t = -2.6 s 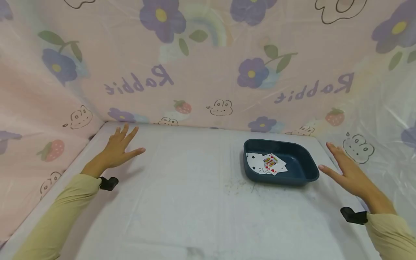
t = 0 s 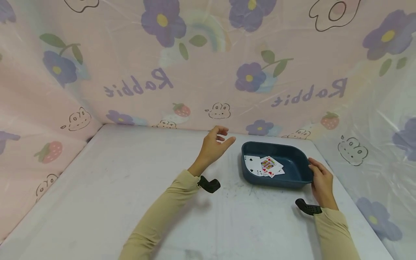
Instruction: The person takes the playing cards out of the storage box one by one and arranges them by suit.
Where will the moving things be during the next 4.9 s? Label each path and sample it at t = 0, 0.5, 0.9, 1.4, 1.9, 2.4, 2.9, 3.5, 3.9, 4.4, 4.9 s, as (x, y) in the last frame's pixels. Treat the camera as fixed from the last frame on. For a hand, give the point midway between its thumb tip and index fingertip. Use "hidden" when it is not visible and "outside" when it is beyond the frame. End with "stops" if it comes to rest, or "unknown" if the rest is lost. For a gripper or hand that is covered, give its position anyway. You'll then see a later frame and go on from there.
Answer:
king of hearts playing card: (268, 165) (268, 165) (268, 165) (268, 165) (268, 165) (268, 165) (274, 164) (275, 165) (275, 166) (278, 164) (284, 161)
left hand: (233, 134) (250, 139) (262, 145) (276, 152) (280, 158) (275, 163) (274, 168) (274, 167) (273, 171) (276, 168) (283, 164)

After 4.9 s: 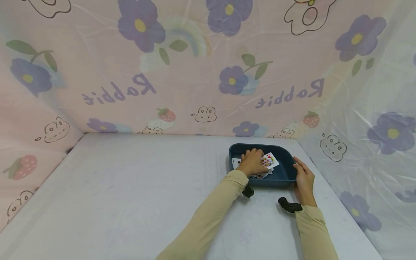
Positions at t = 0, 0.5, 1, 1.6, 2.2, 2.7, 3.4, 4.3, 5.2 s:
king of hearts playing card: (268, 161) (268, 158) (267, 154) (260, 151) (250, 147) (234, 145) (206, 140) (170, 142) (137, 148)
left hand: (269, 164) (270, 159) (269, 156) (262, 152) (252, 148) (237, 146) (209, 143) (174, 144) (140, 149)

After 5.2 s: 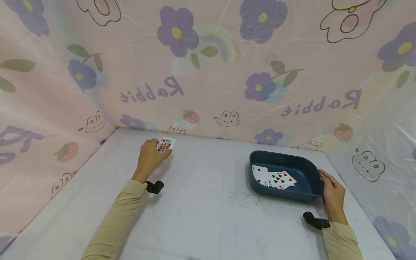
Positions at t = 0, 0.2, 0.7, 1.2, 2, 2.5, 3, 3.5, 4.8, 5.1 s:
king of hearts playing card: (164, 145) (163, 147) (159, 151) (158, 155) stops
left hand: (165, 147) (162, 149) (158, 153) (158, 158) (157, 158) (159, 152) (175, 146) (190, 144) (237, 155) (247, 156)

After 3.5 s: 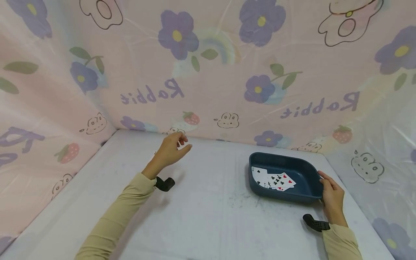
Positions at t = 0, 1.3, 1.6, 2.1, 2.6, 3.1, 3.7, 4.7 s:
left hand: (190, 146) (237, 156) (247, 158) (263, 163) (275, 171) (278, 178) (281, 180) (282, 183)

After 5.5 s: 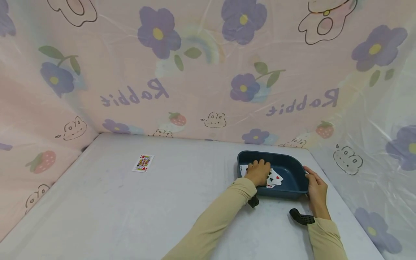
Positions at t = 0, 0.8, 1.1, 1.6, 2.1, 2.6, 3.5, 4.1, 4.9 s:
eight of clubs playing card: (270, 176) (274, 173) (274, 167) (271, 164) (269, 165) (268, 164) (248, 157) (240, 154) (218, 148)
left hand: (270, 177) (275, 167) (277, 164) (273, 160) (270, 158) (268, 158) (248, 151) (238, 148) (216, 142)

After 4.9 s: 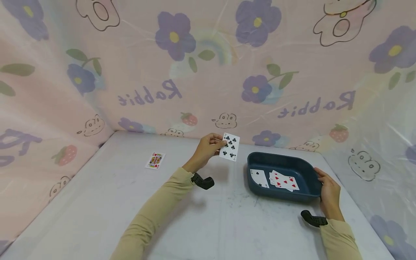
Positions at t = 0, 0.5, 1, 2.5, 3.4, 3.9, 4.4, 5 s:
eight of clubs playing card: (229, 147) (214, 148) (197, 150) (174, 157) (171, 164) stops
left hand: (227, 142) (211, 143) (194, 146) (171, 153) (169, 159) (169, 160) (168, 159) (171, 164)

